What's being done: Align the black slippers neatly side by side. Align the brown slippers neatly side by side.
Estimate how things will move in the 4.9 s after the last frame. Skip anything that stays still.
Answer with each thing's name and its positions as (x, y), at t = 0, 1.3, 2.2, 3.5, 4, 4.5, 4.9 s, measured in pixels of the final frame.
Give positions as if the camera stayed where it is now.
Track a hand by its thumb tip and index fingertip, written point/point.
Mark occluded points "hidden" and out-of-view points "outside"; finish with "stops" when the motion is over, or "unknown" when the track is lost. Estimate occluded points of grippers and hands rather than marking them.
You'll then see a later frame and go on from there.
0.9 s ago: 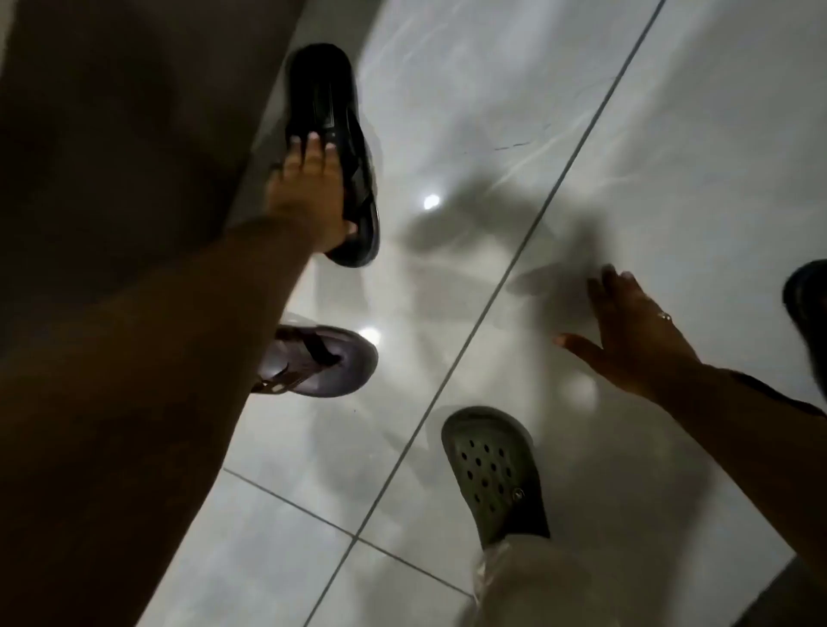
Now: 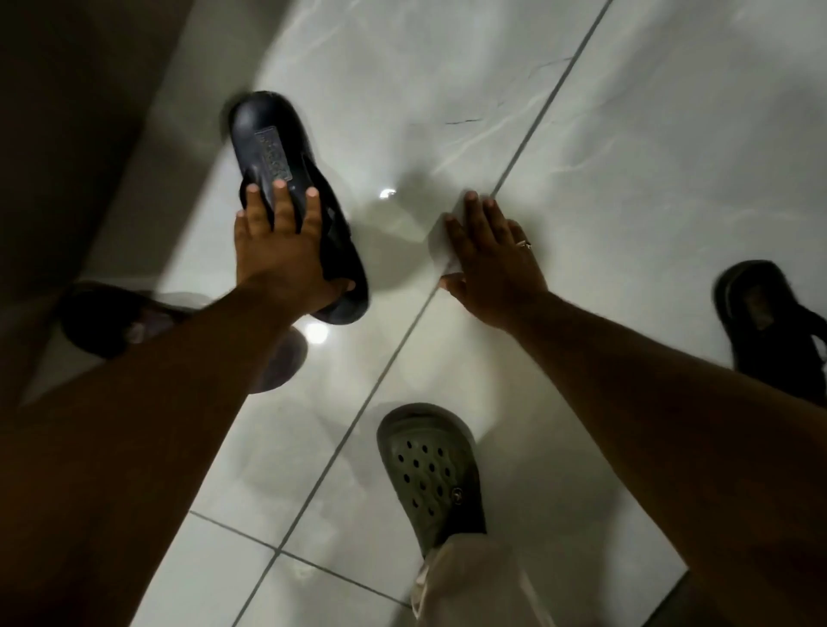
black slipper: (297, 207) (330, 245) (365, 205) (380, 201) stops
black slipper: hidden (503, 169) (384, 111) (452, 169) stops
brown slipper: (171, 330) (171, 330) (171, 330) (171, 330) (181, 377) (188, 441) (187, 444)
brown slipper: (773, 334) (773, 334) hidden (745, 353) (431, 424) (258, 410) (240, 390)
left hand: (356, 284)/(315, 190) (391, 308)/(336, 218) (418, 248)/(356, 162) (368, 340)/(305, 264) (238, 395)/(210, 352) (235, 487)/(235, 440) (237, 483)/(235, 434)
right hand: (450, 278)/(459, 214) (454, 238)/(467, 173) (427, 163)/(447, 91) (673, 351)/(724, 333) (421, 396)/(449, 352) (345, 411)/(329, 364) (306, 385)/(301, 346)

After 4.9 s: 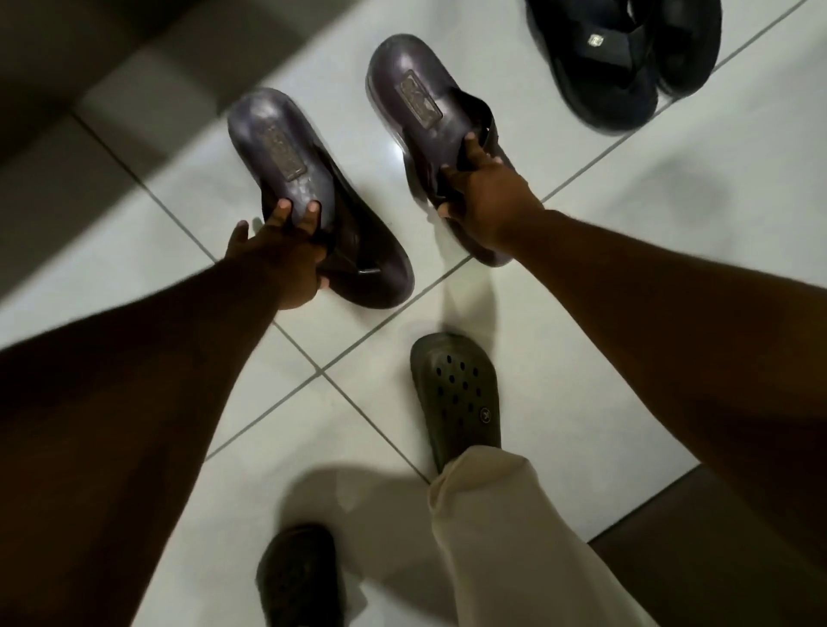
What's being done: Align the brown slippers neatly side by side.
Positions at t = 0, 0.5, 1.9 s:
brown slipper: (319, 200) (366, 216) (300, 277)
brown slipper: (439, 147) (434, 155) (351, 234)
left hand: (329, 276)/(331, 233) (385, 285)/(381, 234) (487, 197)/(462, 120)
right hand: (445, 202)/(445, 165) (464, 211)/(463, 161) (574, 159)/(622, 79)

